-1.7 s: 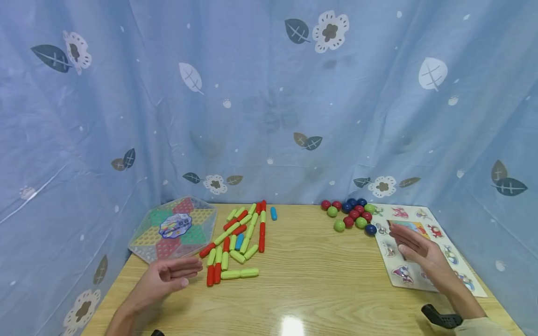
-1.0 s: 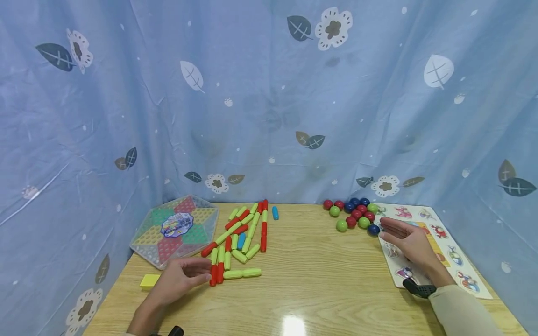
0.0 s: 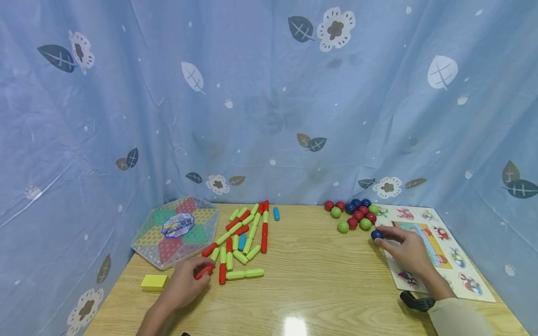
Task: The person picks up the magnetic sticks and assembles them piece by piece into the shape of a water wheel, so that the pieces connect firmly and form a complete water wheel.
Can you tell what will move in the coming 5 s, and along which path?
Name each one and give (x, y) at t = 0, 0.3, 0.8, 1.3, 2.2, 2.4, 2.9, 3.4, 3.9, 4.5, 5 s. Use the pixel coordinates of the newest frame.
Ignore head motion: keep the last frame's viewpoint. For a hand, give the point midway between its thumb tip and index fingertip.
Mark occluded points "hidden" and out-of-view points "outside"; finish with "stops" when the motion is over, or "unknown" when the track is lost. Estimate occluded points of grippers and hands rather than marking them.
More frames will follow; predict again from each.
dark blue magnetic ball: (377, 235) (363, 251) (333, 268) (309, 281) (305, 278) (307, 278) (315, 282) stops
red magnetic stick: (204, 272) (223, 272) (282, 282) (287, 282) (290, 283) (296, 287) (310, 301) stops
red magnetic stick: (223, 274) (223, 274) (223, 274) (223, 274) (223, 274) (223, 274) (223, 274) (223, 274) (222, 273) (210, 261) (217, 262)
left hand: (212, 271) (233, 271) (289, 284) (295, 285) (298, 286) (298, 289) (257, 285) (219, 273) (231, 277) (217, 262) (225, 262)
right hand: (378, 236) (366, 251) (336, 268) (313, 281) (307, 281) (309, 280) (317, 283) stops

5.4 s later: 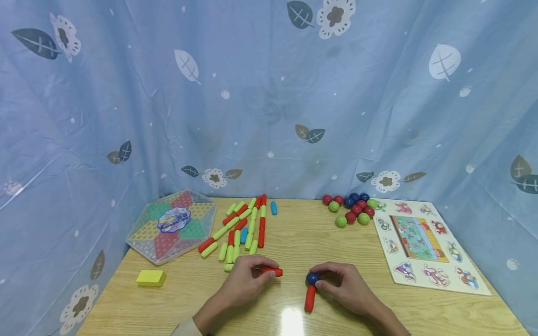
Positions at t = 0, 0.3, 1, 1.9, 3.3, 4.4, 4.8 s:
red magnetic stick: (309, 299) (310, 298) (313, 298) (313, 298) (312, 299) (320, 305) (321, 302)
red magnetic stick: (272, 272) (294, 279) (297, 281) (297, 283) (297, 283) (300, 298) (301, 298)
yellow-green magnetic stick: (253, 268) (253, 268) (253, 268) (253, 268) (252, 272) (285, 276) (296, 279)
left hand: (278, 272) (301, 280) (306, 283) (247, 276) (246, 271) (291, 279) (303, 283)

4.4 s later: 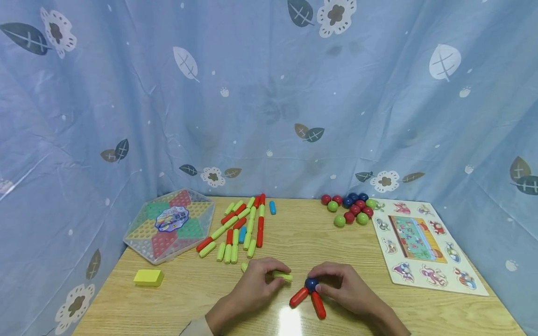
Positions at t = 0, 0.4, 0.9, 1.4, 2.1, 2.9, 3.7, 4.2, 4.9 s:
red magnetic stick: (319, 305) (320, 302) (325, 301) (326, 301) (326, 294) (325, 286) (328, 283) stops
red magnetic stick: (298, 298) (299, 298) (305, 300) (307, 301) (311, 303) (315, 305) (321, 302) stops
yellow-green magnetic stick: (283, 276) (294, 279) (296, 283) (296, 285) (297, 291) (299, 297) (305, 300) stops
yellow-green magnetic stick: (245, 268) (245, 268) (245, 268) (245, 268) (246, 273) (276, 279) (293, 284) stops
left hand: (290, 279) (301, 283) (302, 286) (262, 274) (250, 269) (284, 281) (300, 288) (285, 281) (215, 260)

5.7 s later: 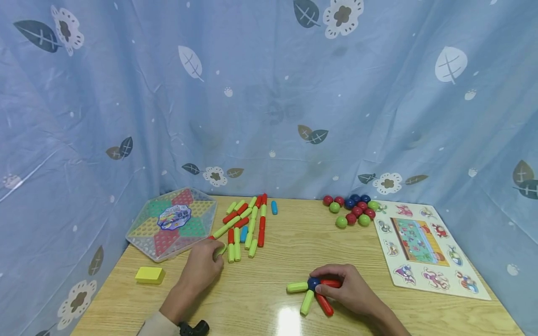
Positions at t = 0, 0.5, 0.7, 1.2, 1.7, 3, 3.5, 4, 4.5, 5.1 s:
dark blue magnetic ball: (314, 283) (313, 282) (312, 284) (306, 280) (305, 274) (304, 278) stops
red magnetic stick: (330, 284) (330, 283) (328, 282) (318, 271) (315, 263) (311, 264) stops
red magnetic stick: (324, 304) (324, 303) (324, 303) (323, 293) (321, 281) stops
yellow-green magnetic stick: (297, 287) (297, 286) (296, 290) (295, 295) (296, 291) (296, 298) stops
yellow-green magnetic stick: (222, 250) (245, 256) (270, 265) (291, 280) (290, 277) (288, 282) (289, 284) stops
left hand: (221, 252) (249, 259) (273, 267) (294, 282) (293, 279) (297, 284) (271, 277) (223, 262) (235, 253) (229, 252)

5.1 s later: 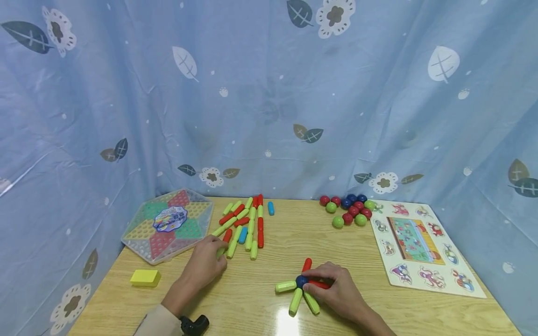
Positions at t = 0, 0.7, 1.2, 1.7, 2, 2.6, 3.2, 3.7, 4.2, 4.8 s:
red magnetic stick: (307, 266) (305, 265) (303, 263) (301, 264) (301, 264) (305, 265) (311, 267) (314, 276) (317, 286) (315, 286)
red magnetic stick: (319, 285) (318, 283) (317, 278) (316, 278) (317, 275) (318, 282) (318, 289) (313, 297) (304, 304) (298, 304)
yellow-green magnetic stick: (312, 302) (314, 300) (317, 298) (319, 299) (318, 294) (312, 298) (306, 300) (296, 302) hidden hidden
yellow-green magnetic stick: (295, 301) (298, 302) (302, 299) (304, 302) (304, 301) (296, 300) (290, 294) (291, 288) hidden hidden
yellow-green magnetic stick: (286, 287) (287, 289) (289, 289) (291, 292) (290, 293) (286, 287) (285, 279) (285, 272) hidden hidden
yellow-green magnetic stick: (222, 251) (268, 262) (289, 273) (289, 275) (289, 274) (290, 271) (294, 265) (300, 265) (306, 266) (309, 265)
green magnetic ball: (338, 223) (338, 223) (338, 223) (338, 223) (338, 223) (338, 223) (334, 222) (330, 229) (316, 249) (316, 255)
left hand: (226, 253) (274, 263) (296, 274) (297, 278) (297, 278) (295, 273) (297, 266) (301, 266) (306, 275) (306, 272)
right hand: (304, 283) (304, 281) (306, 281) (306, 280) (312, 274) (349, 224) (339, 220) (333, 228) (320, 247) (319, 255)

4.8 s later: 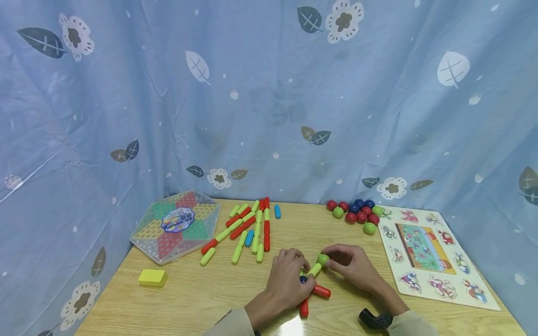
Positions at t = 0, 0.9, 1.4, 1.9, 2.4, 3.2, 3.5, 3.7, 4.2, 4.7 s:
red magnetic stick: (321, 291) (310, 300) (302, 305) (301, 303) (303, 303) hidden hidden hidden hidden hidden
yellow-green magnetic stick: hidden hidden hidden hidden hidden hidden (286, 251) (289, 252) (294, 253) (298, 253)
yellow-green magnetic stick: hidden hidden hidden (303, 259) (304, 254) (310, 259) (306, 256) (307, 259) (311, 262) (314, 263)
yellow-green magnetic stick: hidden (312, 269) (314, 273) (317, 272) (319, 268) (317, 274) (313, 271) (314, 273) (318, 278) (319, 280)
yellow-green magnetic stick: (315, 269) (322, 286) (319, 292) (319, 291) (321, 289) (312, 291) (308, 288) (307, 289) (309, 294) (308, 295)
green magnetic ball: (323, 259) (338, 289) (334, 300) (333, 301) (335, 299) (322, 306) (317, 303) (317, 306) (316, 311) (313, 313)
green magnetic ball: (369, 228) (369, 228) (366, 228) (332, 256) (330, 264) (332, 274) (328, 271) (330, 274) (333, 280) (335, 284)
red magnetic ball: (373, 219) (373, 219) (373, 219) (373, 219) (373, 219) (373, 219) (373, 219) (373, 219) (373, 219) (342, 245)
right hand: (325, 259) (377, 225) (369, 229) (338, 254) (334, 262) (352, 250) (382, 229) (388, 222) (375, 219) (346, 245)

